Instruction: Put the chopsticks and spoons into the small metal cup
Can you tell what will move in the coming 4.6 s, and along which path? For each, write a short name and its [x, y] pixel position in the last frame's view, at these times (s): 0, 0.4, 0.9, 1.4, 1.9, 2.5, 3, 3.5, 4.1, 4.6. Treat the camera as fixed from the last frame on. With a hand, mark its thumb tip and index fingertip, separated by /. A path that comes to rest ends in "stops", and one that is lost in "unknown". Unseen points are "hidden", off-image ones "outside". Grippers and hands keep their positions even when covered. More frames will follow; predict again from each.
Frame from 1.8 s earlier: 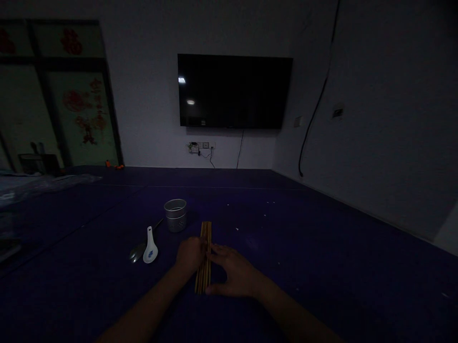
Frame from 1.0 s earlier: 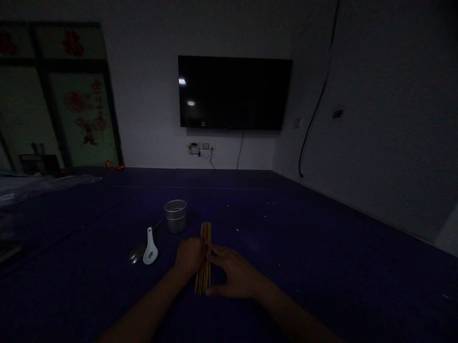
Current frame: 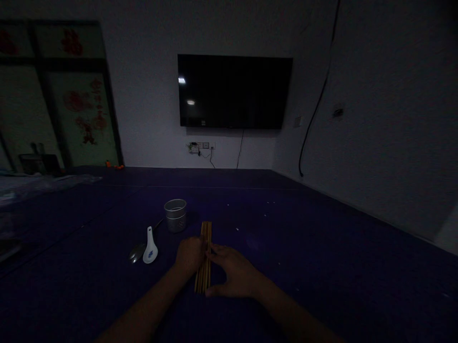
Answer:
right hand: [206, 305]/[201, 252] [204, 305]/[202, 251] [204, 303]/[202, 252] [204, 302]/[200, 257] [204, 305]/[198, 258] [205, 305]/[200, 253] [204, 302]/[204, 248] [205, 302]/[205, 249] [205, 302]/[205, 248] [203, 293]/[202, 247]

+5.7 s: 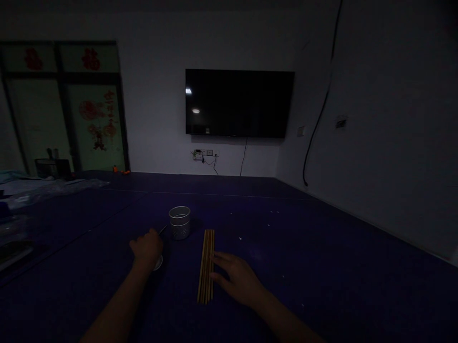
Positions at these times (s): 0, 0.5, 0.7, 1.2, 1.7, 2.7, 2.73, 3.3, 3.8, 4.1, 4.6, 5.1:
white ceramic spoon: hidden [165, 261] [175, 264] [197, 273] [204, 272] [211, 260] [211, 259] [212, 258] [214, 259] [214, 259] [216, 258] [220, 260]
right hand: [210, 277]/[205, 260] [210, 277]/[205, 261] [211, 274]/[205, 260] [209, 283]/[205, 260] [207, 294]/[201, 264] [212, 284]/[204, 257] [212, 282]/[205, 256] [212, 283]/[206, 255] [210, 287]/[207, 255] [211, 285]/[209, 252] [214, 280]/[211, 251] [215, 279]/[213, 251]

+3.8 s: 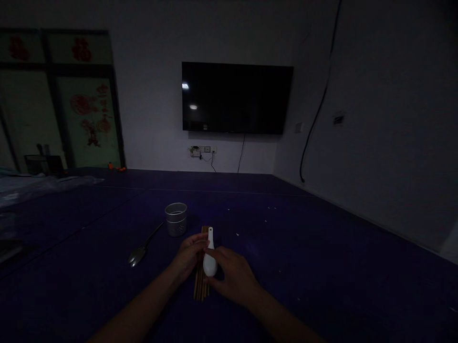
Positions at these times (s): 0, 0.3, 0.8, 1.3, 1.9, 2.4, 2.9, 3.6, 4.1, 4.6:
left hand: [210, 243]/[209, 236] [210, 244]/[210, 236] [212, 247]/[212, 237] [217, 248]/[217, 242] [215, 252]/[219, 248] [212, 255]/[219, 251] [211, 258]/[221, 252] [210, 255]/[213, 248] [208, 253]/[209, 251] [207, 252]/[209, 251]
right hand: [206, 284]/[203, 252] [208, 282]/[205, 249] [210, 277]/[207, 248] [211, 275]/[209, 248] [212, 275]/[212, 252] [213, 276]/[212, 255] [213, 276]/[211, 253] [221, 262]/[212, 254] [218, 262]/[212, 249] [214, 263]/[209, 250]

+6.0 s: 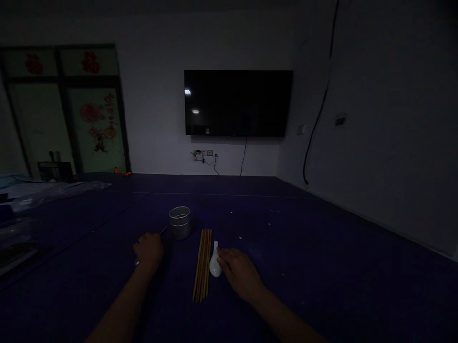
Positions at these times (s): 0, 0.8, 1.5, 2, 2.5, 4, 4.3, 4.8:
long metal spoon: [150, 244] [159, 235] [152, 235] [183, 237] [227, 240] [231, 244] [229, 244] [218, 236]
shiny metal spoon: hidden hidden hidden hidden [231, 238] [235, 242] [234, 241] [233, 249]
left hand: [153, 242]/[155, 244] [154, 242]/[157, 244] [152, 237]/[154, 233] [171, 223]/[172, 206] [217, 256]/[230, 242] [229, 253]/[225, 268] [227, 252]/[224, 265] [217, 243]/[218, 254]
right hand: [219, 259]/[214, 251] [218, 260]/[213, 254] [217, 260]/[213, 254] [218, 257]/[213, 248] [224, 247]/[220, 261] [233, 240]/[230, 250] [228, 242]/[228, 252] [233, 240]/[229, 250]

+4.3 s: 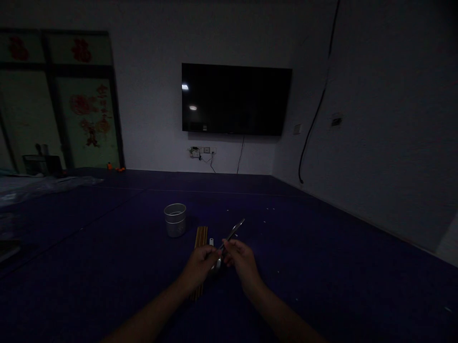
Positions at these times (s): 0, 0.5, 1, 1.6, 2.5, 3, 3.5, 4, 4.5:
long metal spoon: [225, 242] [214, 234] stops
shiny metal spoon: [230, 239] [229, 247] [228, 257] [227, 261] [225, 262] [223, 256] stops
left hand: [223, 250]/[220, 263] [213, 241]/[214, 252] stops
right hand: [224, 240]/[223, 250] [229, 238]/[225, 248] [225, 247]/[223, 242] [227, 252]/[222, 247] [224, 257]/[218, 252] [224, 252]/[216, 252] [225, 259]/[216, 253] [224, 257]/[220, 264] [223, 257]/[220, 265]

